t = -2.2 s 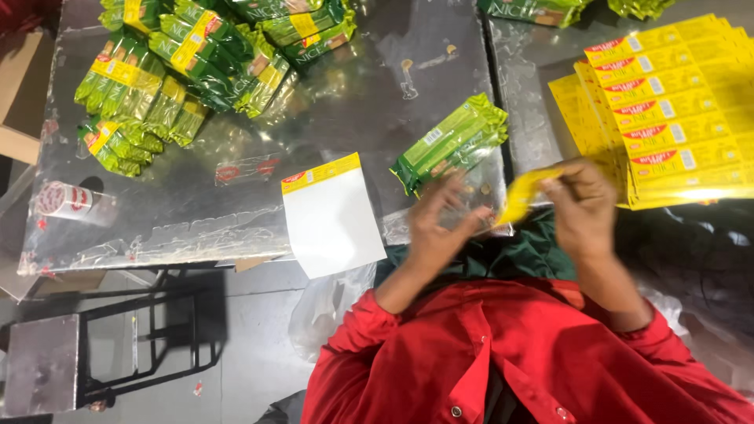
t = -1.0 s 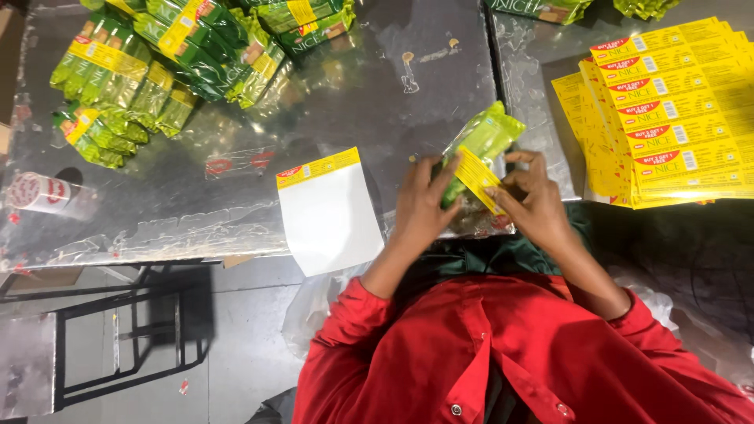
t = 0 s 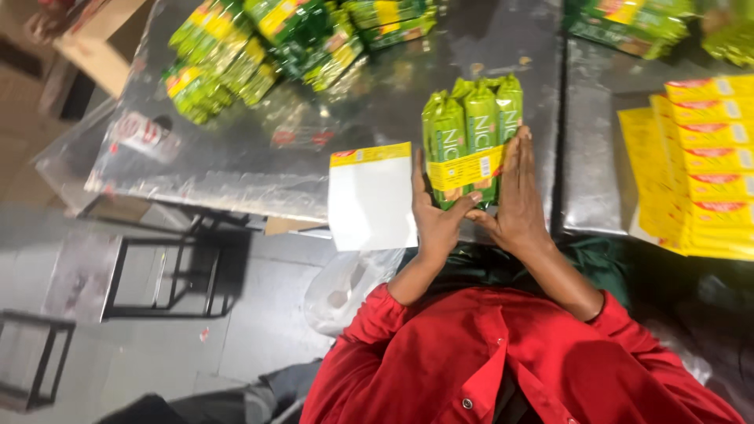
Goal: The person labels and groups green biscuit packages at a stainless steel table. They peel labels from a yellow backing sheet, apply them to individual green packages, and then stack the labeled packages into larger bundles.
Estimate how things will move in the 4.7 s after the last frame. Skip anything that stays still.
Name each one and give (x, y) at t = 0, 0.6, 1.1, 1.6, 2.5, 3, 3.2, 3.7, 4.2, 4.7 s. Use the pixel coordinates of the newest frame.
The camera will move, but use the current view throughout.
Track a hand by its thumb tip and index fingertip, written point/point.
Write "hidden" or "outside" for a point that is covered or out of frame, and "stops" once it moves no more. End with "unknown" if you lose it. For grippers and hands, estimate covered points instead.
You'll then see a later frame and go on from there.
bundle of green biscuit packs: (471, 141) (268, 117) (234, 75) (213, 50) (206, 92) (189, 76) (196, 65) stops
yellow label strip: (467, 170) (259, 116) (231, 63) (213, 41) (198, 108) (173, 76) (190, 65) stops
green biscuit bundle with yellow band: hidden hidden hidden hidden hidden (627, 12) (593, 17) (522, 29) (424, 185) (429, 194)
left hand: (478, 195)/(423, 152) (288, 136)/(268, 141) (268, 89)/(245, 105) (283, 91)/(260, 95) (260, 146)/(200, 101) (190, 126)/(145, 127) (220, 125)/(169, 127) (387, 167)/(365, 134) (418, 225)/(390, 174) (411, 243)/(413, 188)
right hand: (460, 211)/(513, 139) (473, 169)/(469, 153) (559, 72)/(575, 36) unknown

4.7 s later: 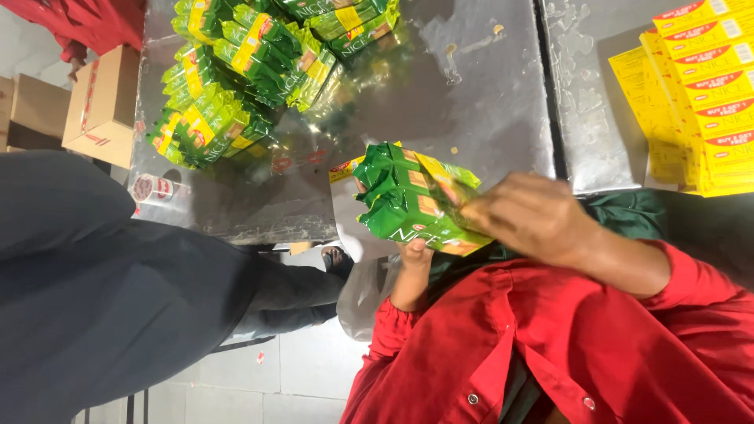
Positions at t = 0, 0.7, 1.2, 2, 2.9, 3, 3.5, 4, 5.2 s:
green biscuit bundle with yellow band: (418, 198) (400, 200) (386, 200) (232, 100) (176, 105) stops
green biscuit bundle with yellow band: hidden hidden hidden hidden outside outside outside outside (295, 132)
left hand: (423, 246)/(414, 192) (385, 234)/(403, 194) (377, 230)/(390, 190) (405, 211)/(364, 191) (401, 201)/(373, 183) (392, 199)/(359, 176) (382, 203)/(353, 177) (392, 209)/(360, 185) (399, 204)/(367, 181)
right hand: (476, 212)/(477, 207) (438, 334)/(398, 253) (428, 251)/(415, 159) (279, 135)/(238, 79) (361, 206)/(330, 177) (392, 222)/(365, 189) outside outside (303, 187)/(276, 160)

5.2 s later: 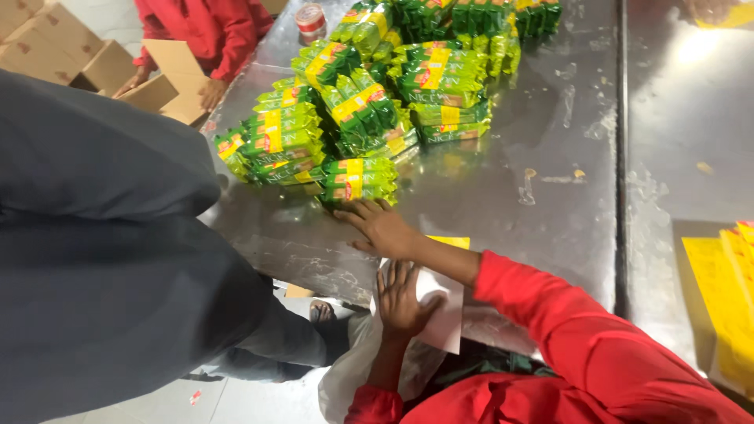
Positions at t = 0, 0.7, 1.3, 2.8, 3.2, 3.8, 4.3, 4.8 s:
white backing sheet: (424, 292) (424, 292) (424, 292) (424, 292) (424, 292) (424, 292) (418, 371) outside
bundle of green biscuit packs: hidden hidden hidden hidden (721, 145) (554, 214) (526, 250) (526, 250)
bundle of green biscuit packs: hidden hidden hidden hidden (689, 137) (522, 246) (501, 358) (501, 358)
yellow label strip: (445, 243) (445, 243) (445, 243) (445, 243) (445, 243) (445, 243) (415, 327) (484, 417)
left hand: (442, 296)/(416, 263) (492, 302)/(466, 259) (486, 282)/(465, 247) (482, 290)/(459, 255) (478, 288)/(456, 254) (448, 303)/(422, 271) (351, 357)/(356, 355) (445, 417)/(443, 396)
right hand: (353, 246)/(339, 213) (538, 348)/(538, 316) (546, 360)/(546, 329) outside (652, 150)/(671, 98) (482, 224)/(493, 172) (447, 399)/(415, 378) outside/(456, 419)

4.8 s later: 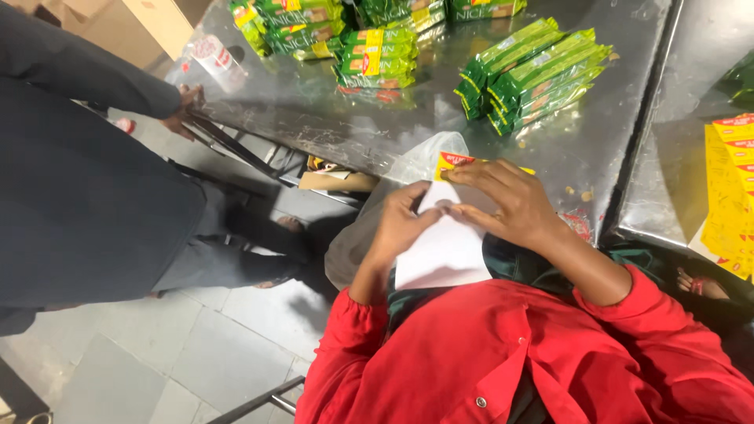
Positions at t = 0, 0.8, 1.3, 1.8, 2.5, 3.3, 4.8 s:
white backing sheet: (445, 233) (459, 222) (398, 159) (387, 160) stops
bundle of green biscuit packs: (549, 82) (549, 82) (549, 82) (549, 82) (540, 134) (527, 153) (406, 89)
yellow label strip: (481, 168) (547, 152) (602, 138) (511, 196) (591, 227) (548, 201) (410, 102)
left hand: (442, 210)/(443, 195) (457, 210)/(460, 181) (403, 124)/(373, 92) (511, 158)/(501, 164) (510, 174)/(527, 138) (506, 198)/(530, 162) (410, 119)/(380, 106)
right hand: (459, 214)/(455, 181) (516, 171)/(515, 165) (668, 188)/(645, 174) (567, 209)/(565, 187) (591, 182)/(592, 187) (548, 168)/(563, 168) (469, 172)/(471, 146)

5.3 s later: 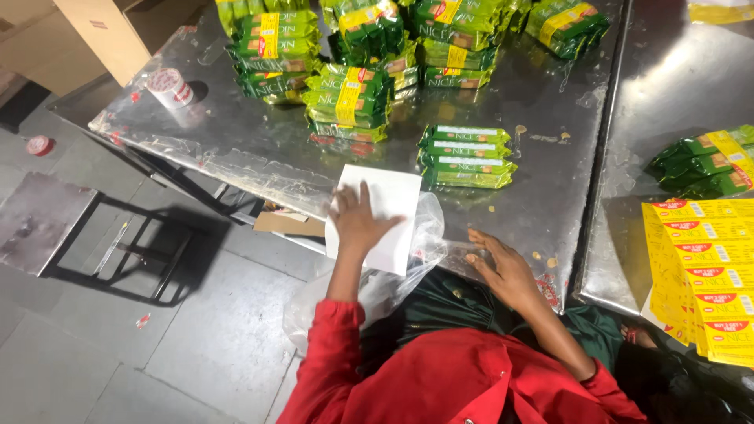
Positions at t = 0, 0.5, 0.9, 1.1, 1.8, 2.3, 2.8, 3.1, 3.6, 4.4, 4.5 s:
white backing sheet: (373, 218) (345, 247) hidden hidden hidden hidden hidden hidden hidden hidden hidden
sheet of yellow labels: hidden (726, 249) (726, 249) (726, 249) outside outside outside (523, 259) (493, 244) (577, 268) (516, 262)
left hand: (399, 214)/(366, 178) (326, 233)/(329, 210) (378, 272)/(383, 258) (394, 295)/(396, 287) (390, 293)/(390, 288) (420, 286)/(419, 275) (441, 288)/(445, 281) (441, 249)/(457, 239) (436, 257)/(438, 236) (415, 246)/(415, 234) (432, 243)/(428, 224)
right hand: (470, 258)/(474, 230) (461, 250)/(463, 233) (480, 267)/(478, 249) (553, 291)/(555, 268) (738, 271)/(751, 278) (723, 266)/(729, 279) outside (525, 319)/(524, 309) (569, 253)/(564, 227) (586, 270)/(585, 246) (562, 265)/(558, 246)

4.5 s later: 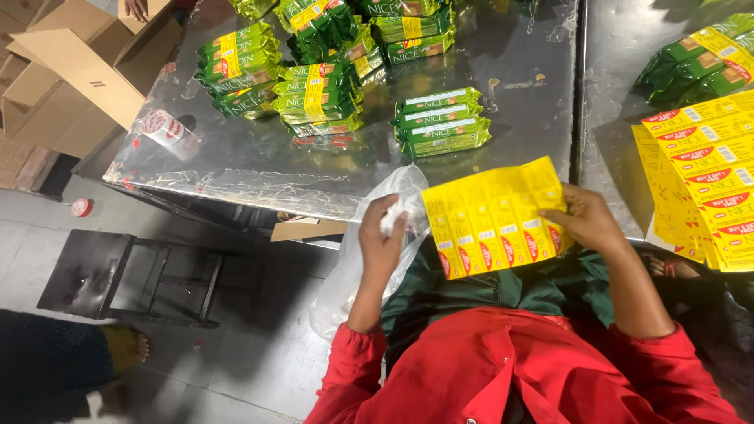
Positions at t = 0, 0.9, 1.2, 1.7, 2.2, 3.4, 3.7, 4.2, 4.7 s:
bundle of green biscuit packs: (441, 122) (441, 122) (441, 122) (441, 122) (441, 122) (436, 118) (449, 125) (468, 138) (510, 171)
sheet of yellow labels: (497, 218) (482, 240) (469, 243) (470, 248) (357, 186) (343, 185) stops
sheet of yellow labels: hidden hidden hidden hidden (693, 136) outside stops
yellow label strip: hidden hidden hidden hidden hidden (580, 208) (584, 222) (583, 226) (552, 234)
left hand: (405, 214)/(397, 197) (459, 228)/(453, 223) (460, 233)/(457, 217) (461, 242)/(458, 218) (330, 172)/(303, 154) (420, 145)/(421, 102) (440, 165)/(442, 126) (449, 164)/(438, 141) (482, 209)/(480, 165)
right hand: (542, 213)/(536, 195) (485, 210)/(476, 192) (469, 225)/(476, 210) (476, 222)/(479, 211) (736, 152)/(737, 147) (592, 186)/(598, 182) (594, 192)/(598, 188) (592, 198)/(596, 194) (552, 203)/(551, 202)

